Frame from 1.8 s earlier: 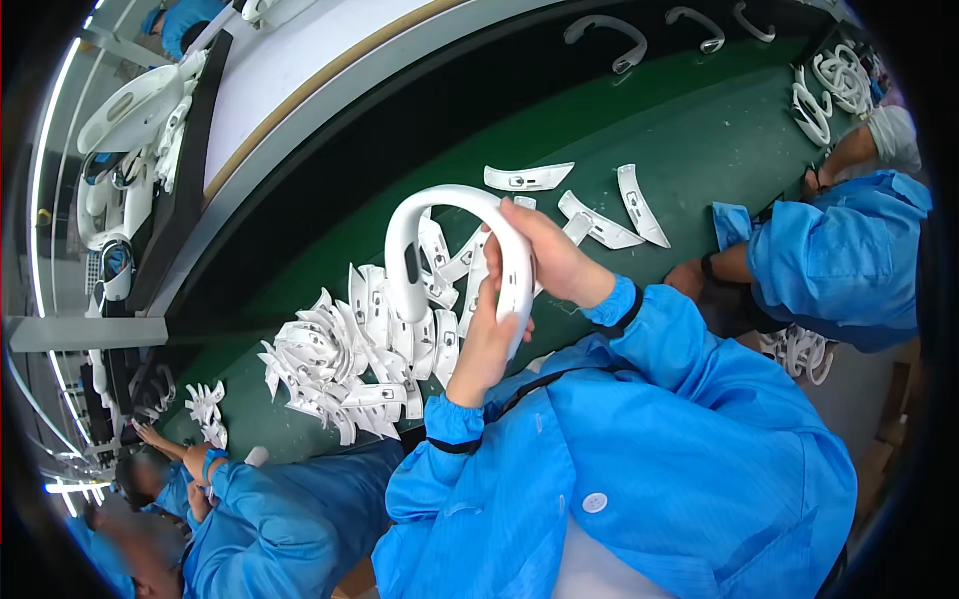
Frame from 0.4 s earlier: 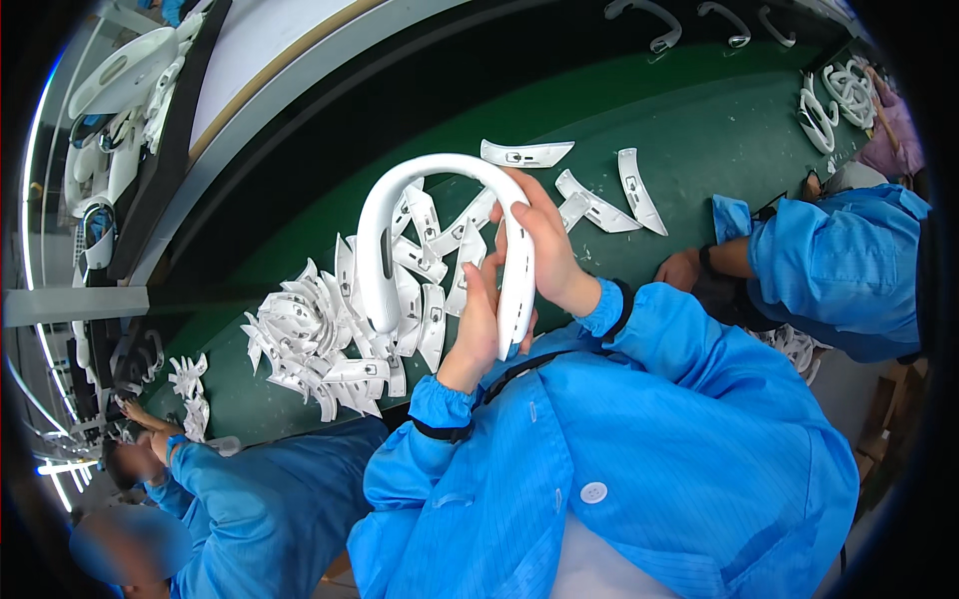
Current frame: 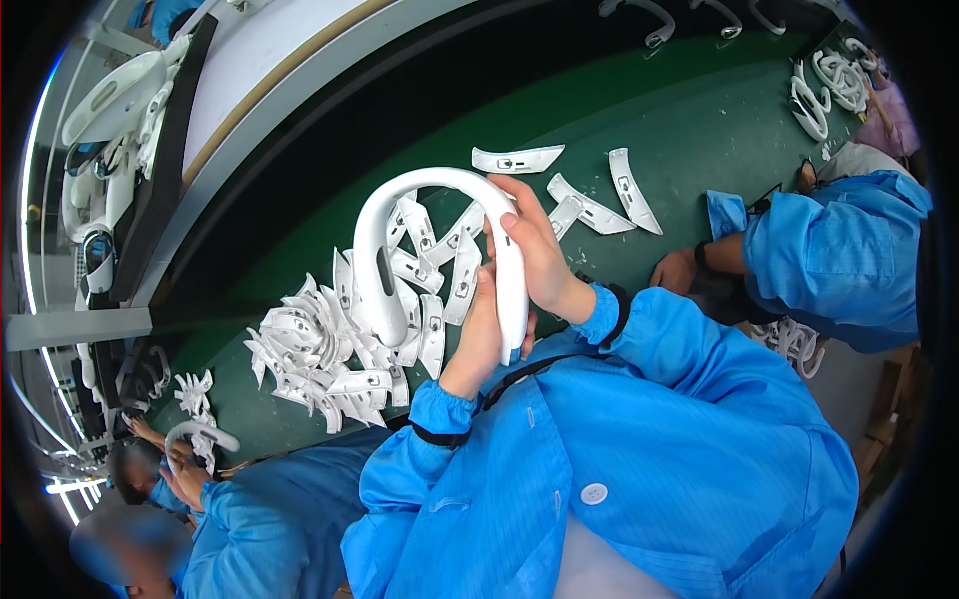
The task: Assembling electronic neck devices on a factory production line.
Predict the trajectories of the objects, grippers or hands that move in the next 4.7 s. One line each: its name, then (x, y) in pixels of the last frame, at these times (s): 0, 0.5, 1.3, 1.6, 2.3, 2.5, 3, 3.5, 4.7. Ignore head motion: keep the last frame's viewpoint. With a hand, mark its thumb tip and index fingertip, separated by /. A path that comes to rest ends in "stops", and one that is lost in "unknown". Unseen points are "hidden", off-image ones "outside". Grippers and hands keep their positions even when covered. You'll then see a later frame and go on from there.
white U-shaped neck fan: (437, 180) (428, 201) (467, 169) (453, 203) (499, 57) stops
curved white plastic cover: (517, 159) (517, 159) (517, 159) (517, 159) (517, 159) (509, 145) (510, 161) (555, 169) (428, 242)
left hand: (475, 269)/(523, 283) (485, 278)/(519, 274) (474, 321)/(486, 285) (448, 341)/(459, 313) (471, 361)/(468, 355) (483, 358)/(476, 353) (488, 356)/(484, 351) (490, 353)/(482, 347) (443, 394)/(448, 391)
right hand: (508, 220)/(493, 180) (512, 256)/(512, 213) (480, 261)/(455, 245) (482, 248)/(466, 218) (548, 148)/(537, 134) (548, 163)/(536, 145) (512, 197)/(504, 169) (530, 181)/(525, 175) (637, 277)/(633, 275)

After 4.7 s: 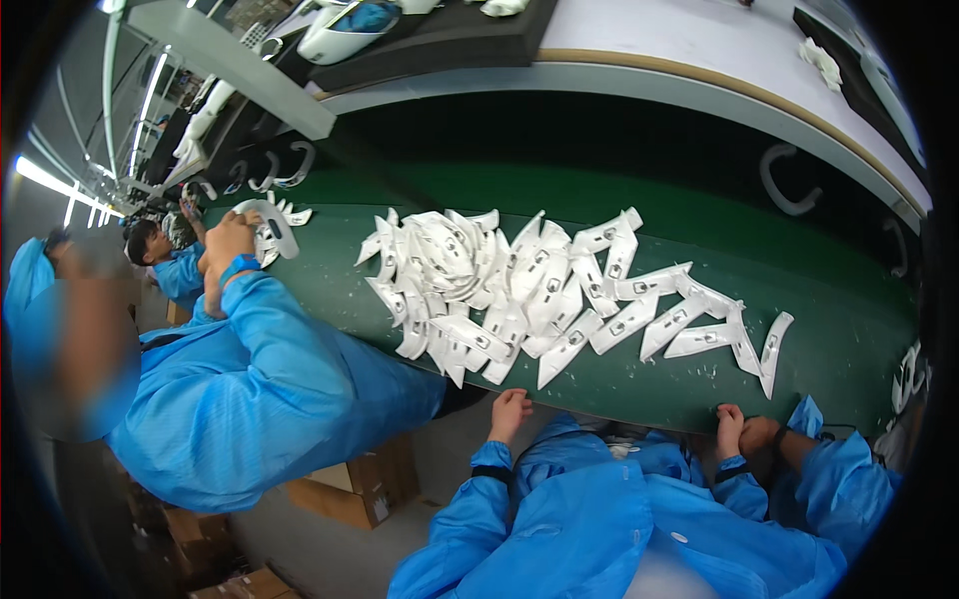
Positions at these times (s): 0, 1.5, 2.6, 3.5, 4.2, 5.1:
crumpled white tissue: (820, 63) hidden (810, 56) (543, 330) (609, 320) (552, 337)
left hand: (522, 392)/(526, 392) (543, 303)/(557, 295) (489, 279)/(504, 278) (580, 276)/(583, 274) (572, 282)/(583, 280) (576, 298)/(580, 289)
right hand: (721, 412)/(720, 408) (674, 417)/(671, 415) (833, 79)/(823, 65) (552, 341)/(569, 332) (613, 320)/(597, 304) (569, 356)/(564, 350)

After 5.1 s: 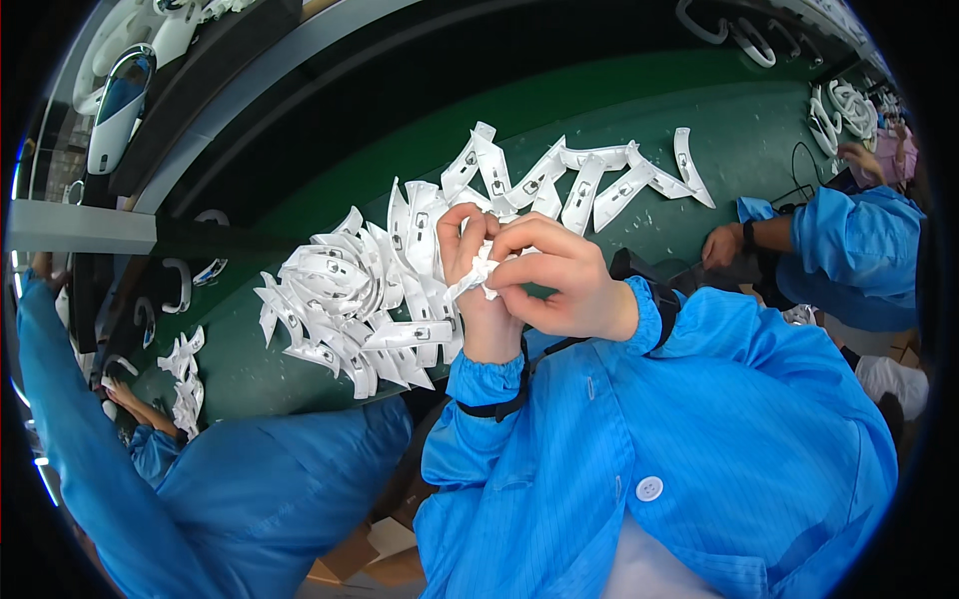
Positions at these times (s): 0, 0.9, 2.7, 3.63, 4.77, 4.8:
crumpled white tissue: (479, 273) (524, 222) (606, 51) outside stops
left hand: (476, 222)/(474, 212) (457, 214)/(478, 205) (395, 271)/(420, 260) (361, 388)/(369, 384) (471, 270)/(477, 274) (477, 274)/(482, 278)
right hand: (509, 280)/(500, 276) (545, 200)/(525, 181) (626, 37)/(623, 41) outside (656, 355)/(657, 353) (651, 351)/(653, 349)

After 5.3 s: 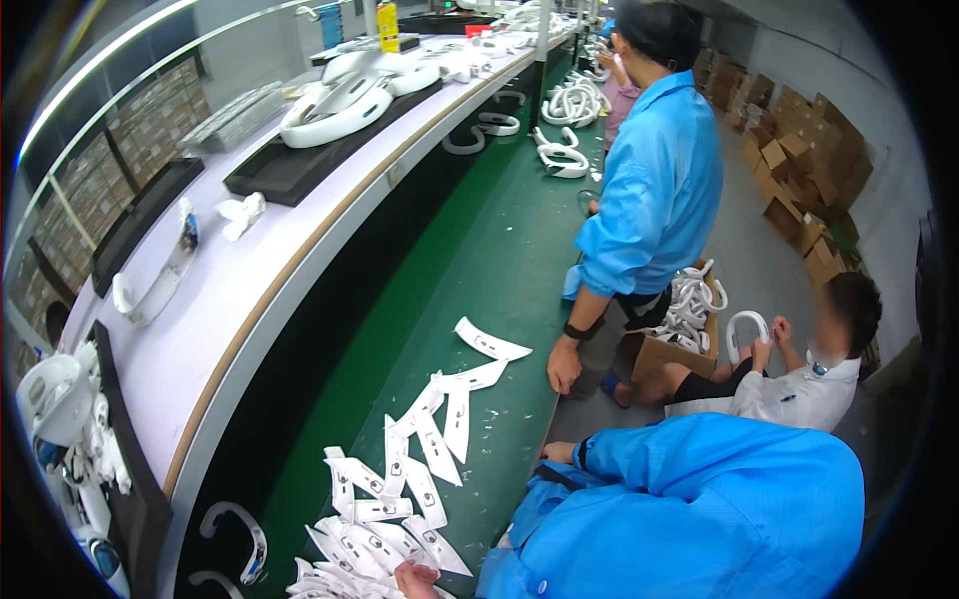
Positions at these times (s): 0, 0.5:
left hand: (405, 564)/(410, 560) outside

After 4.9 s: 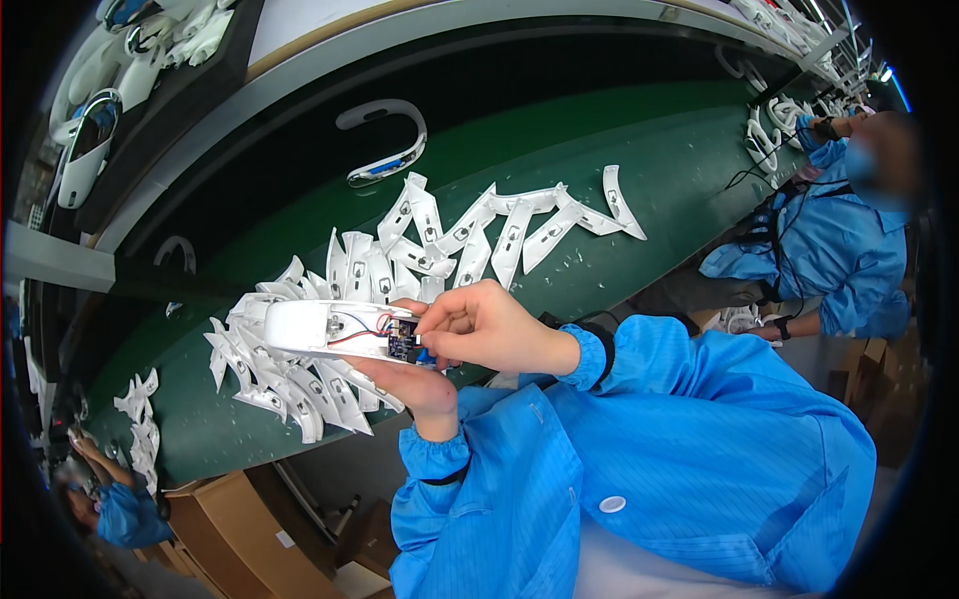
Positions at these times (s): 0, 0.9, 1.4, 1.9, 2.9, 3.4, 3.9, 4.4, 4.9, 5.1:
white U-shaped neck fan: (337, 328) (346, 322) (347, 322) (363, 351) (378, 324) (371, 342) (365, 338) (383, 307) (397, 283) (413, 253)
curved white plastic cover: (472, 261) (472, 261) (472, 261) (472, 261) (472, 261) (471, 269) (492, 272) (417, 337) (409, 333) (403, 331)
left hand: (342, 367)/(358, 299) (355, 357)/(345, 299) (339, 351)/(346, 294) (301, 355)/(349, 309) (329, 329)/(386, 284) (315, 347)/(361, 301) (322, 344)/(369, 304) (379, 324)/(393, 290) (380, 320)/(359, 309) (439, 356)/(363, 314)
right hand: (433, 340)/(422, 339) (442, 331)/(430, 327) (446, 315)/(448, 308) (521, 314)/(510, 310) (423, 368)/(409, 354) (480, 301)/(463, 290) (485, 210)/(467, 229) (376, 277)/(381, 283) (414, 309)/(389, 335) (418, 311)/(385, 314)

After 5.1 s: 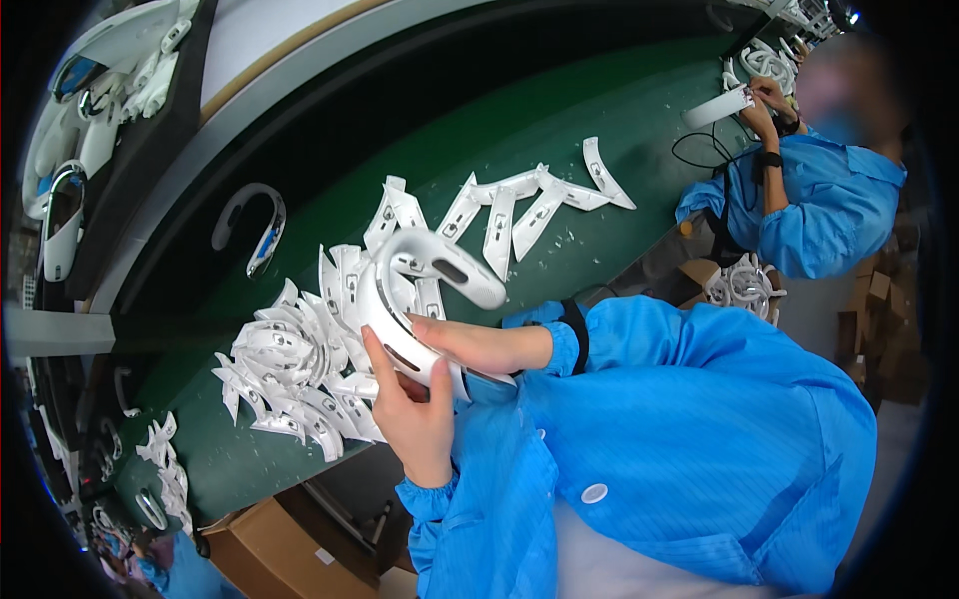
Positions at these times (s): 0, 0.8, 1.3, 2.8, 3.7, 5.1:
white U-shaped neck fan: (397, 270) (398, 276) (407, 292) (377, 249) (393, 232) (378, 259)
curved white plastic cover: (402, 344) (411, 355) (427, 347) (393, 370) (467, 299) (469, 315)
left hand: (441, 364)/(359, 335) (457, 376)/(376, 341) (406, 370)/(381, 336) (310, 374)/(340, 336) (450, 333)/(440, 292) (443, 336)/(446, 300)
right hand: (413, 324)/(382, 330) (421, 328)/(390, 318) (425, 366)/(399, 324) (423, 379)/(429, 382) (420, 215)/(414, 253) (436, 251)/(415, 257)

